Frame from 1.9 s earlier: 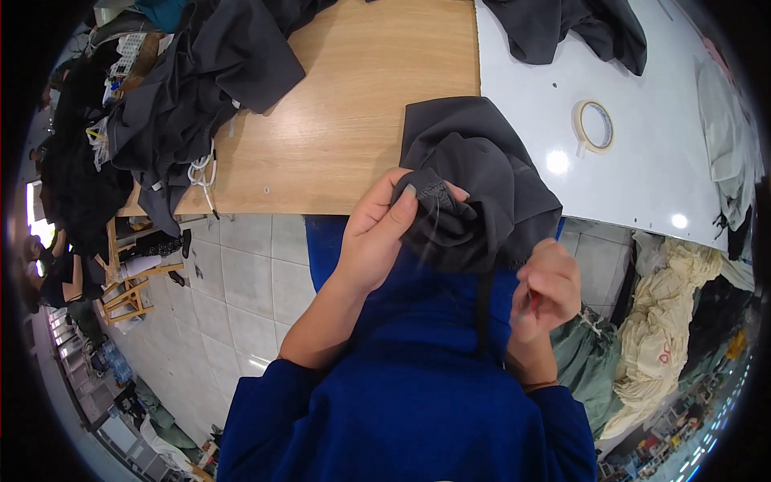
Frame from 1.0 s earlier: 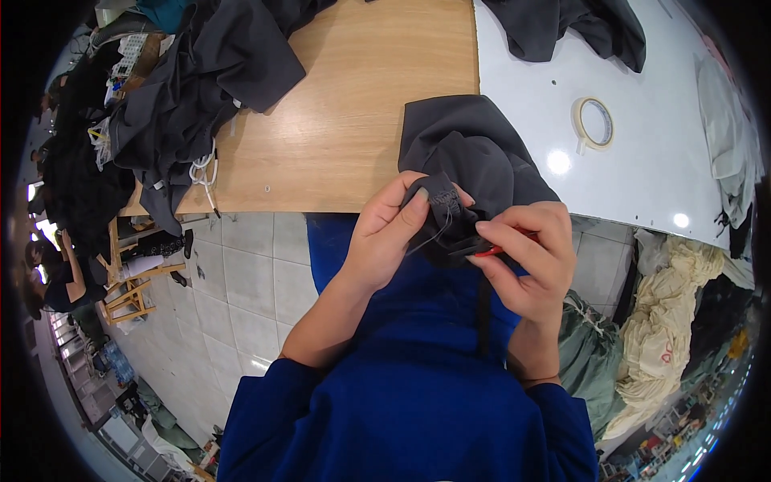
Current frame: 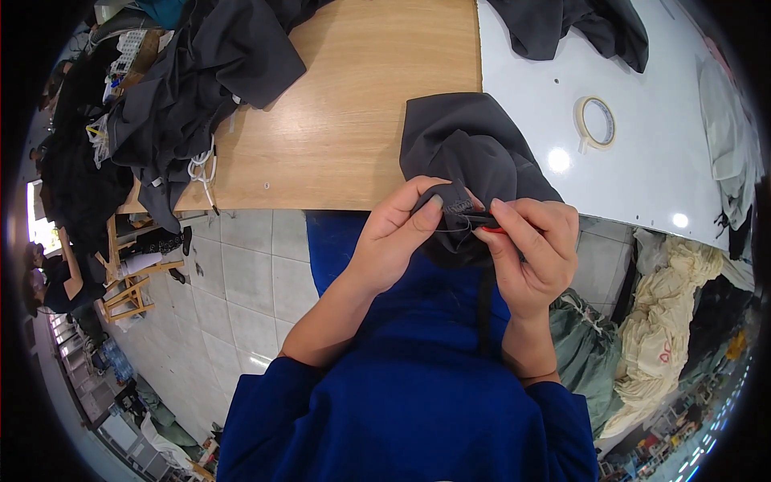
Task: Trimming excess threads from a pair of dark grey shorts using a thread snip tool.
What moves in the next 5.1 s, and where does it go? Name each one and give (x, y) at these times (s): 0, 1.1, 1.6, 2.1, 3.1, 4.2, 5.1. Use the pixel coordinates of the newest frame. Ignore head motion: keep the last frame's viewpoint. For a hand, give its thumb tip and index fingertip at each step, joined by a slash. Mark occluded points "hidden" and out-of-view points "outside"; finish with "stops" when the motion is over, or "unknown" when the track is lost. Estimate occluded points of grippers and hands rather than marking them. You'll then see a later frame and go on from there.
dark grey shorts: (473, 170) (472, 169) (474, 167) (472, 169) (466, 184) stops
red thread snips: (489, 224) (503, 226) (543, 238) (536, 239) (508, 232) (487, 235) (504, 231)
left hand: (434, 204)/(459, 190) (444, 210)/(468, 197) (454, 231)/(462, 220) (438, 216)/(454, 211) (432, 208)/(457, 217) (429, 197)/(460, 203) (432, 194)/(455, 214)
right hand: (478, 234)/(494, 206) (487, 233)/(509, 203) (488, 215)/(495, 203) (496, 213)/(501, 195) (479, 250)/(497, 206) (472, 247)/(483, 203) (475, 243)/(489, 207)

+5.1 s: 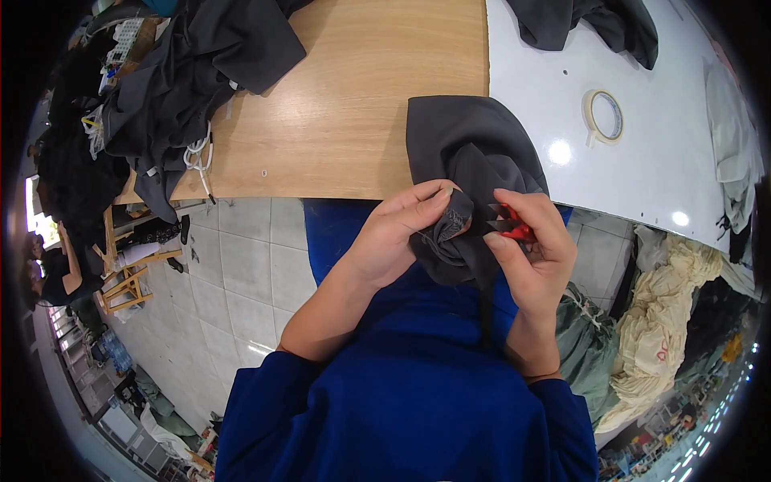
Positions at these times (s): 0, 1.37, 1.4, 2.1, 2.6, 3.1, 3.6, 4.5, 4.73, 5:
dark grey shorts: (473, 177) (472, 173) (473, 173) (469, 181) (429, 174) (366, 143) (373, 128) (368, 96) (397, 107) (404, 115)
red thread snips: (512, 224) (500, 219) (500, 219) (538, 221) (589, 211) (479, 204) (503, 169) (508, 180) (526, 182) (529, 156)
left hand: (437, 184)/(460, 205) (450, 211)/(459, 187) (450, 211)/(459, 188) (394, 153)/(440, 143) (271, 122)/(314, 88) (315, 158)/(272, 125) (265, 78)/(296, 49) (434, 186)/(430, 151) (320, 126)/(355, 109) (298, 145)/(332, 123)
right hand: (481, 236)/(497, 199) (482, 234)/(502, 193) (482, 234)/(502, 194) (493, 224)/(521, 176) (569, 184)/(553, 177) (461, 194)/(461, 161) (477, 163)/(485, 128) (497, 163)/(495, 142) (527, 158)/(531, 134) (524, 137)/(521, 116)

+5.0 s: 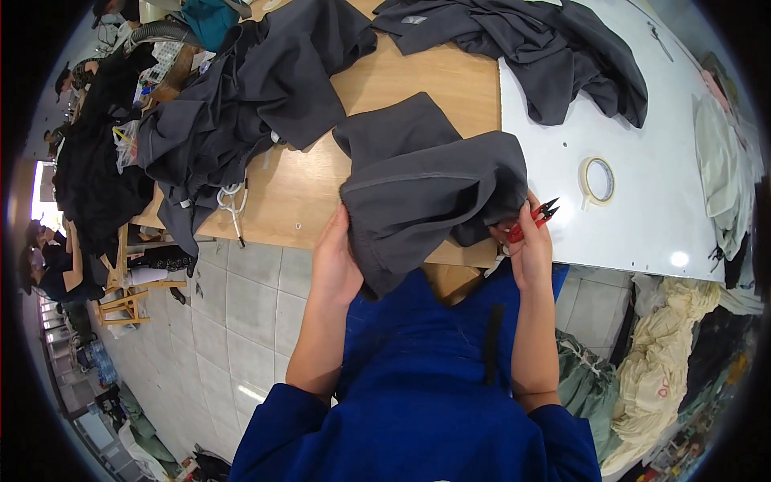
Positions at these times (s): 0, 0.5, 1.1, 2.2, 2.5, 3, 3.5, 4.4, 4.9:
dark grey shorts: (428, 187) (445, 195) (459, 206) (442, 196) (438, 199) (441, 196) (432, 191) stops
red thread snips: (530, 222) (595, 234) (587, 253) (517, 269) (549, 238) (560, 221) (514, 262) (502, 261) (508, 256)
left hand: (337, 206)/(366, 189) (328, 148)/(352, 139) (443, 268)/(449, 240) (429, 222)/(439, 219) (433, 222)/(432, 204) (443, 260)/(442, 246) (444, 231)/(441, 228) (451, 241)/(449, 237) (451, 240)/(453, 232)
right hand: (527, 205)/(524, 186) (584, 213)/(576, 209) (560, 238)/(556, 243) (498, 262)/(500, 245) (531, 227)/(520, 229) (562, 201)/(549, 186) (511, 267)/(515, 235) (487, 263)/(496, 238) (488, 260)/(495, 234)

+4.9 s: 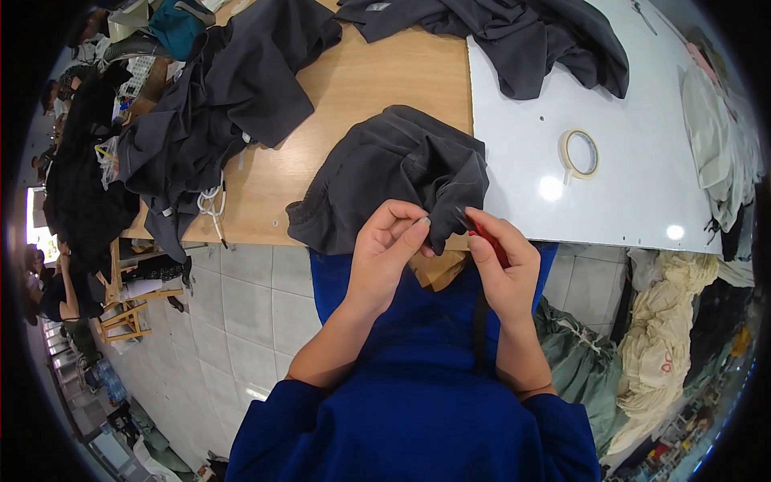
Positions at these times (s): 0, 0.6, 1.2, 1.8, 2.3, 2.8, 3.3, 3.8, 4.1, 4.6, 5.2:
red thread snips: (484, 237) (474, 246) (477, 246) (476, 245) (482, 246) (481, 251) (489, 249) (490, 262) (464, 301) (498, 274) (487, 256)
left hand: (422, 225)/(423, 216) (421, 222)/(412, 189) (432, 220)/(421, 183) (438, 219)/(430, 179) (441, 220)/(433, 180) (444, 226)/(438, 183) (446, 228)/(441, 184) (417, 241)/(428, 236) (437, 226)/(451, 237) (426, 226)/(449, 229) (439, 243)/(457, 240)
right hand: (463, 243)/(469, 215) (469, 256)/(470, 232) (474, 255)/(475, 233) (475, 253)/(474, 233) (478, 253)/(478, 236) (483, 257)/(482, 239) (486, 257)/(487, 235) (479, 237)/(486, 227) (460, 271)/(459, 258) (466, 261)/(480, 249) (463, 241)/(469, 235)

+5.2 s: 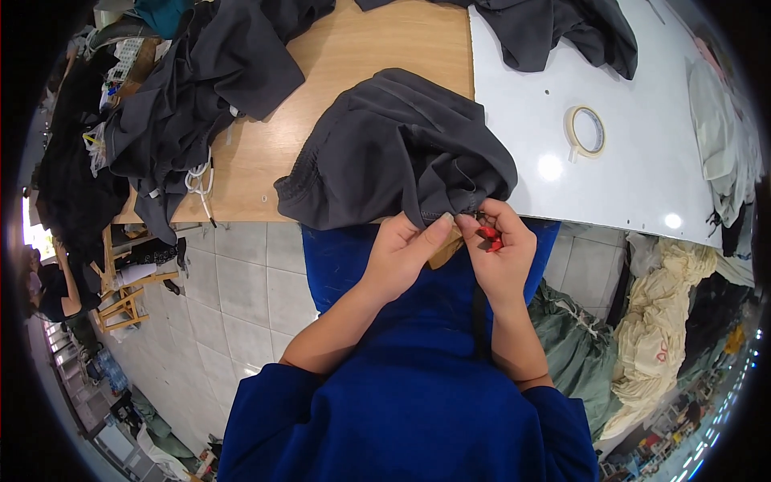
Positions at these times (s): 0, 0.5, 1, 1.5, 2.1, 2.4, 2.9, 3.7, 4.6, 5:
red thread snips: (489, 233) (498, 244) (478, 271) (493, 227) (472, 326) (508, 240) (487, 228) (496, 221) (482, 216) (484, 218)
left hand: (438, 218)/(456, 215) (433, 212)/(452, 209) (438, 212)/(440, 197) (445, 231)/(438, 199) (435, 215)/(432, 193) (433, 214)/(429, 188) (435, 222)/(426, 184) stops
right hand: (463, 216)/(470, 210) (469, 221)/(470, 213) (455, 246)/(461, 240) (461, 219)/(468, 193) (440, 323)/(439, 300) (486, 261)/(500, 216) (463, 224)/(475, 193) (477, 233)/(493, 199) (475, 226)/(482, 201) (474, 226)/(484, 197)

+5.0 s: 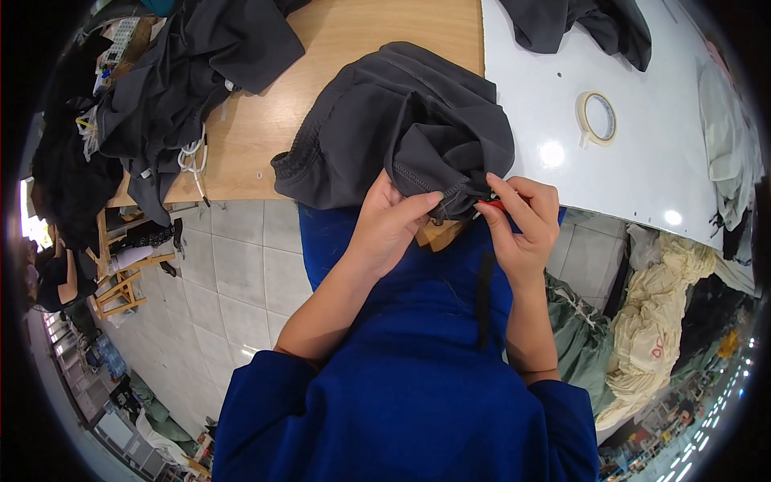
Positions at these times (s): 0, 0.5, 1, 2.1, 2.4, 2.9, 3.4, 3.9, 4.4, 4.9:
red thread snips: (492, 200) (490, 201) (489, 202) (479, 246) (469, 302) (489, 266) (503, 207) stops
left hand: (432, 193)/(427, 157) (439, 192)/(431, 156) (439, 191)/(431, 155) (434, 186)/(438, 167) (420, 172)/(432, 154) (423, 176)/(434, 153) (437, 185)/(432, 155) (469, 221)/(445, 151) (470, 230)/(449, 156) (467, 233)/(449, 151)

